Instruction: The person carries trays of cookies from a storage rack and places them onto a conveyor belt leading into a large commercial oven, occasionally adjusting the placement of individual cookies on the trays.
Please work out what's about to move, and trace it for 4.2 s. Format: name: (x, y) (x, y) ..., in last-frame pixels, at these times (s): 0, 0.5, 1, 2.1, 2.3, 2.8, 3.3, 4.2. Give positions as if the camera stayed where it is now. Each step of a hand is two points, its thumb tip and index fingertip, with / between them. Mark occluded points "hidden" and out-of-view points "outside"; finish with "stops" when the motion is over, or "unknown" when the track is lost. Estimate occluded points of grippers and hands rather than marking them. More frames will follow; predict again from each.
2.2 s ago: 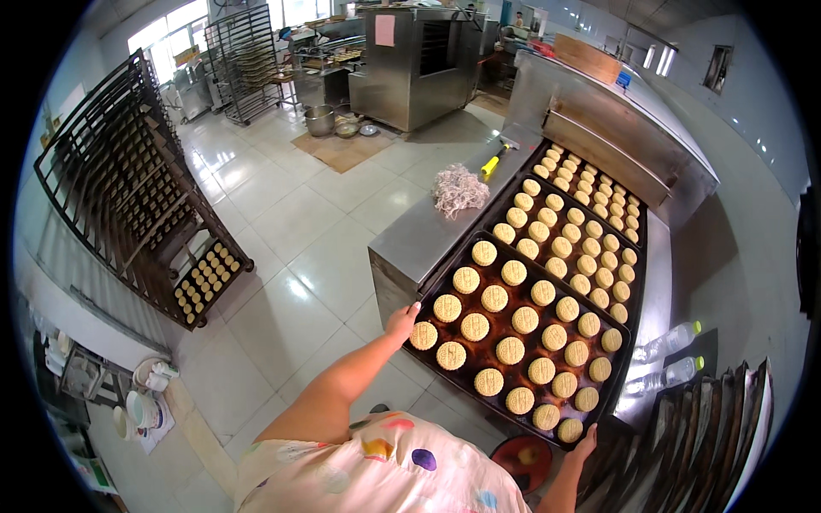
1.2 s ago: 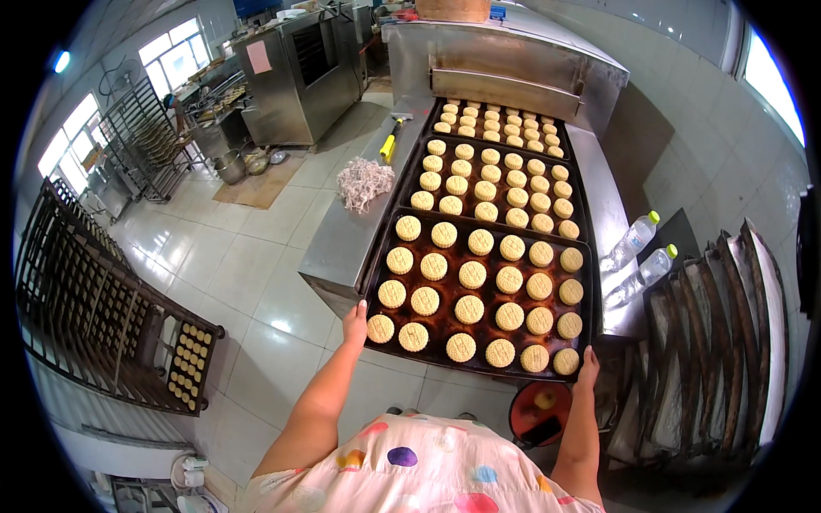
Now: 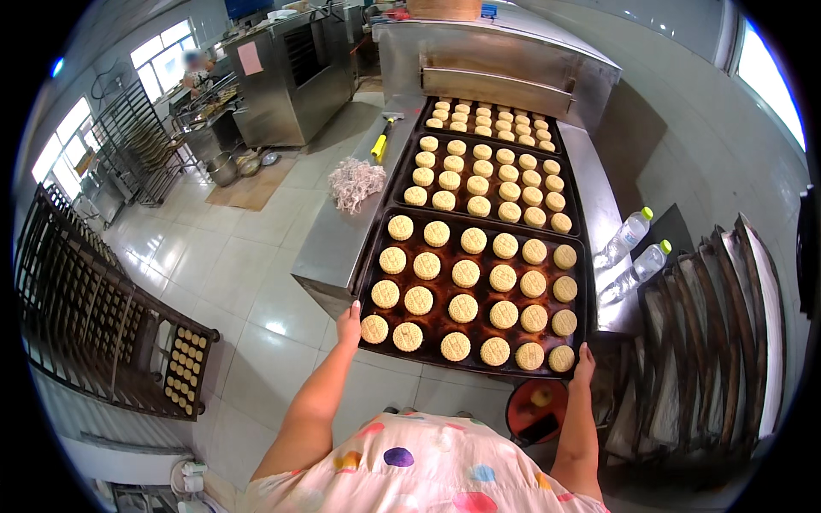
left hand: (356, 303)/(358, 307) (355, 295)/(357, 306) (355, 293)/(355, 307) (355, 293)/(355, 308) (365, 291)/(366, 306) (372, 289)/(375, 306) (364, 291)/(362, 308) (362, 292)/(361, 308)

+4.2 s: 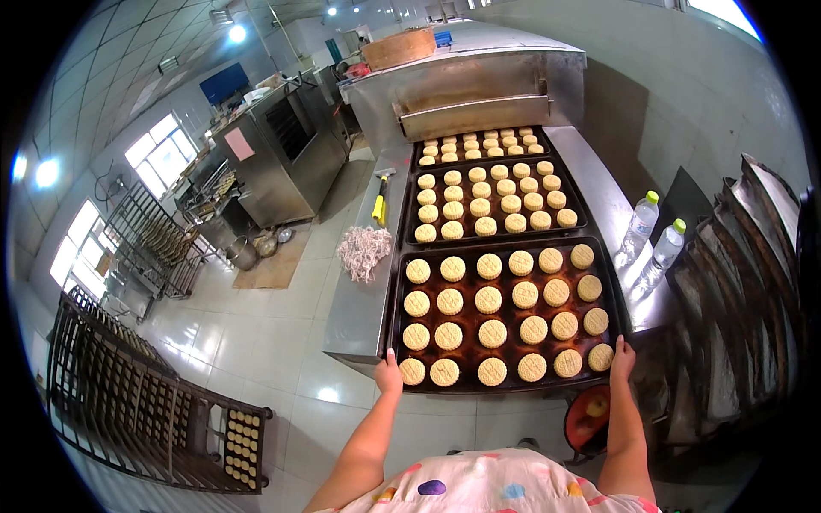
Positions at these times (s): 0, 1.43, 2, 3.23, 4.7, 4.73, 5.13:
black baking tray of round cookies: (503, 314) (516, 312) (502, 313) (500, 292) (493, 277) stops
left hand: (390, 350)/(394, 364) (400, 354)/(403, 365) (396, 348)/(401, 363) (411, 359)/(410, 355) (438, 358)/(442, 359) (446, 366)/(450, 366) (379, 459)/(385, 459)
right hand: (621, 335)/(618, 344) (628, 327)/(624, 339) (626, 333)/(622, 338) (599, 339)/(598, 337) (587, 335)/(578, 339) (582, 344)/(572, 348) (473, 394)/(468, 396)

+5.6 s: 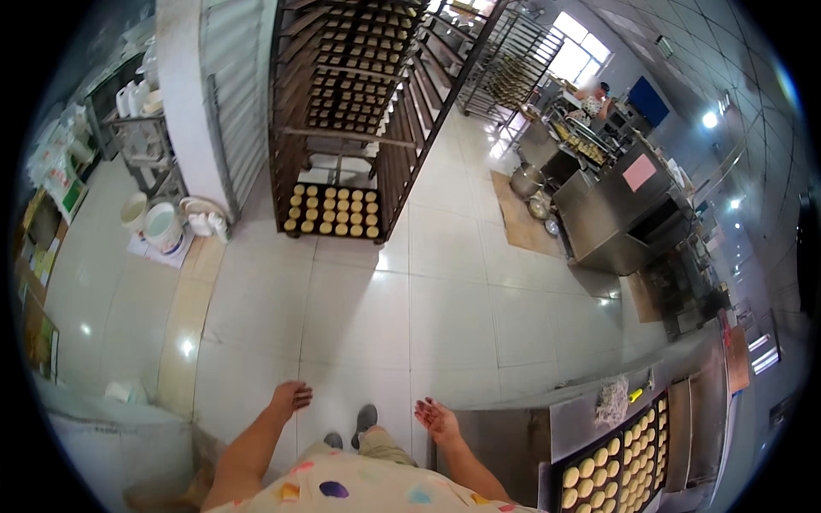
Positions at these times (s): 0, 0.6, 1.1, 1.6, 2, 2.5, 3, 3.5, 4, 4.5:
black baking tray of round cookies: (333, 212) (333, 212) (333, 212) (333, 212) (328, 221) (325, 232) (328, 252) (340, 280) (364, 272) (434, 390)
left hand: (302, 382)/(304, 385) (283, 310)/(286, 314) (281, 256)/(280, 260) (297, 241)/(294, 246) (296, 235)/(296, 235) (266, 249)/(273, 256) (268, 269)/(267, 283) (248, 304)/(253, 323) (251, 251)/(258, 268) (277, 277)/(298, 289)
right hand: (437, 401)/(429, 399) (408, 288)/(404, 291) (376, 265)/(373, 267) (372, 247)/(369, 248) (369, 240)/(369, 241) (394, 252)/(385, 258) (399, 267)/(397, 279) (417, 304)/(418, 325) (460, 336)/(449, 355) (499, 494)/(481, 491)

